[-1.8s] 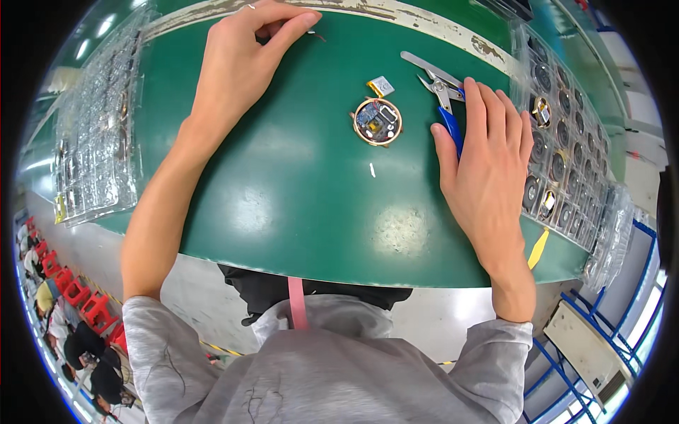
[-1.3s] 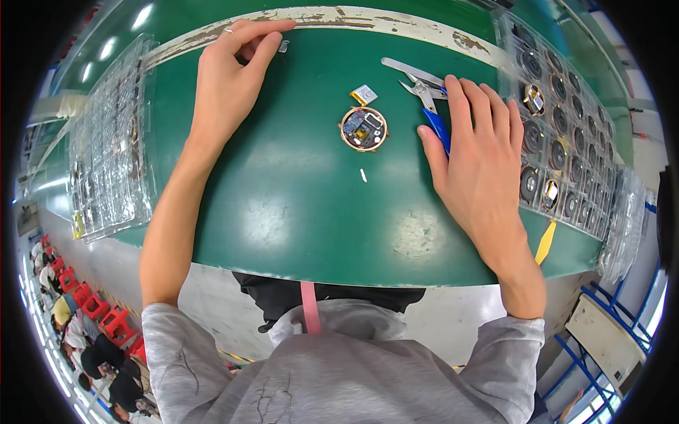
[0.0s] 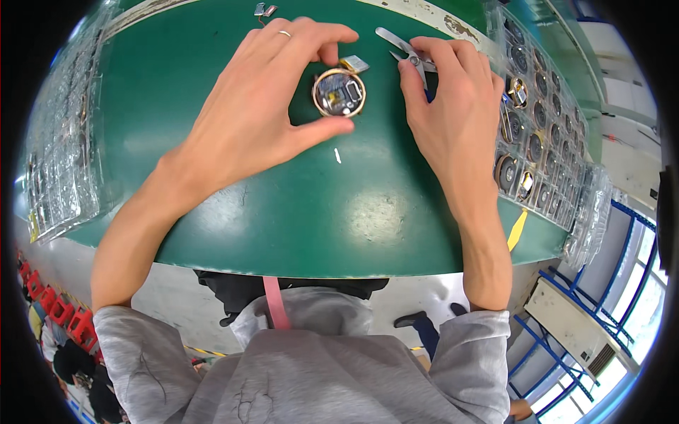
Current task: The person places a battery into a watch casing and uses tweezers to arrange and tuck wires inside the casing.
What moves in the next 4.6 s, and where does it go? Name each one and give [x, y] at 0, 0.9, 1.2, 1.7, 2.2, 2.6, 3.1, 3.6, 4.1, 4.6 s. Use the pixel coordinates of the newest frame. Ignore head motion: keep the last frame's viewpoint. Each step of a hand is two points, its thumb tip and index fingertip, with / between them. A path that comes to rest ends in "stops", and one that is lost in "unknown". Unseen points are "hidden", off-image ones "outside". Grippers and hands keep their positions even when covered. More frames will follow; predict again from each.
round rose-gold watch casing: [339, 94] [337, 102] [337, 105] [313, 55] [320, 38] [350, 119] [339, 144] [338, 156] stops
small silver battery with yellow tape: [354, 65] [359, 81] [360, 84] [340, 50] [350, 83] [358, 113] [368, 155] [357, 149] [362, 137] [362, 136]
blue-handled wire cutters: [420, 67] [431, 72] [442, 39] [391, 17] stops
metal tweezers: [405, 47] [405, 47] [405, 47] [405, 47] [413, 58] [418, 66] [433, 150] [383, 175] [379, 187] [376, 185]
small white paper strip: [337, 156] [337, 156] [337, 156] [334, 159] [337, 127] [340, 100] [344, 67] stops
left hand: [320, 111]/[351, 38] [321, 117]/[367, 43] [324, 120]/[367, 55] [308, 65]/[325, 3] [327, 50]/outside [338, 142]/[381, 92] [323, 163]/[375, 100] [329, 163]/[376, 102] [331, 165]/[361, 100] [334, 170]/[358, 101]
right hand: [409, 69]/[420, 48] [406, 77]/[417, 55] [429, 18]/outside [353, 169]/[346, 152] [367, 73]/[365, 64] [440, 90]/[442, 71] [396, 145]/[418, 117] [374, 178]/[387, 161] [375, 182]/[389, 173] [378, 181]/[387, 175]

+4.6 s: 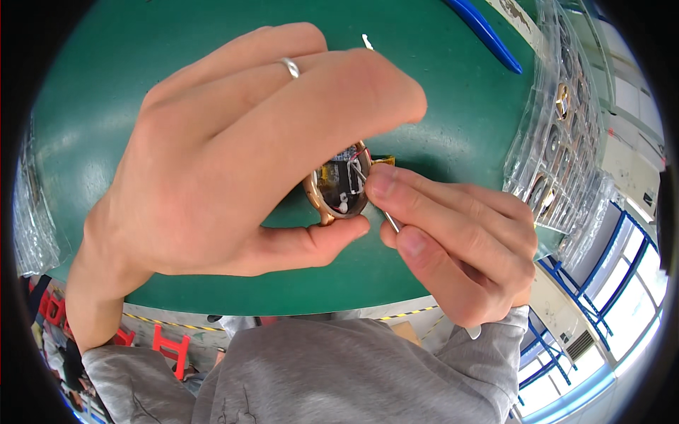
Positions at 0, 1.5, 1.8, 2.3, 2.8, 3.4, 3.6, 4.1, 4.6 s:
round rose-gold watch casing: [339, 182] [338, 199] [341, 196] [338, 203] [337, 201] [337, 179] [338, 177] [329, 161] [334, 165]
small silver battery with yellow tape: [384, 161] [391, 166] [393, 164] [394, 164] [392, 166] [382, 189] [381, 192] [373, 188] [377, 200]
metal tweezers: [394, 224] [381, 234] [383, 233] [381, 233] [395, 218] [464, 195] [466, 182] [470, 176] [481, 188]
left hand: [335, 200]/[386, 105] [331, 201]/[382, 111] [331, 204]/[382, 109] [326, 210]/[382, 122] [318, 213]/[380, 125] [324, 192]/[396, 115] [326, 194]/[397, 120] [318, 194]/[374, 93] [317, 191]/[380, 109]
right hand: [398, 219]/[416, 224] [395, 221]/[407, 236] [395, 219]/[407, 232] [395, 221]/[402, 232] [403, 224]/[425, 223] [425, 182]/[444, 156] [422, 170]/[442, 146] [415, 167]/[431, 145] [416, 182]/[429, 170]

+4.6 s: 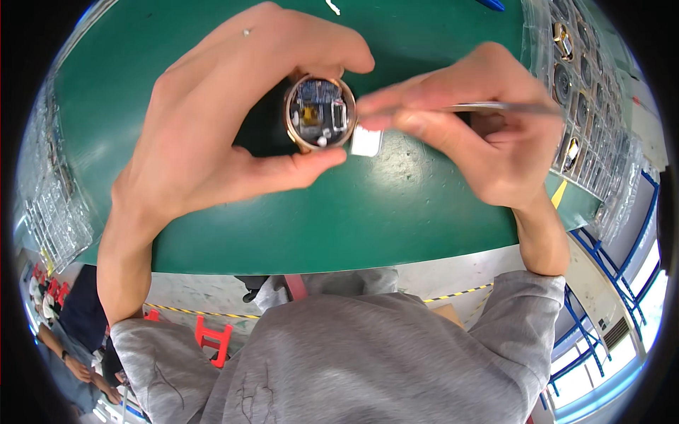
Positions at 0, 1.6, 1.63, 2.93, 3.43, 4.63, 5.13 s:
metal tweezers: [462, 107] [452, 81] [452, 81] [453, 76] [444, 75] hidden [451, 81]
left hand: [314, 143]/[345, 54] [315, 142]/[357, 52] [315, 143]/[358, 53] [330, 142]/[373, 67] [324, 139]/[365, 70] [329, 126]/[360, 80] [327, 129]/[362, 74]
right hand: [402, 119]/[409, 102] [412, 84]/[420, 66] [411, 86]/[418, 68] [411, 91]/[422, 81] [411, 82]/[415, 71] unknown

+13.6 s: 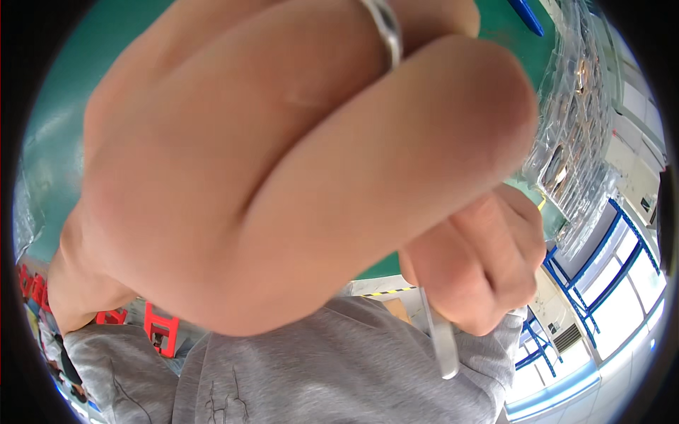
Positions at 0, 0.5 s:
metal tweezers: [435, 318] [531, 195]
right hand: [389, 202]/[414, 181] [436, 165]/[452, 149]

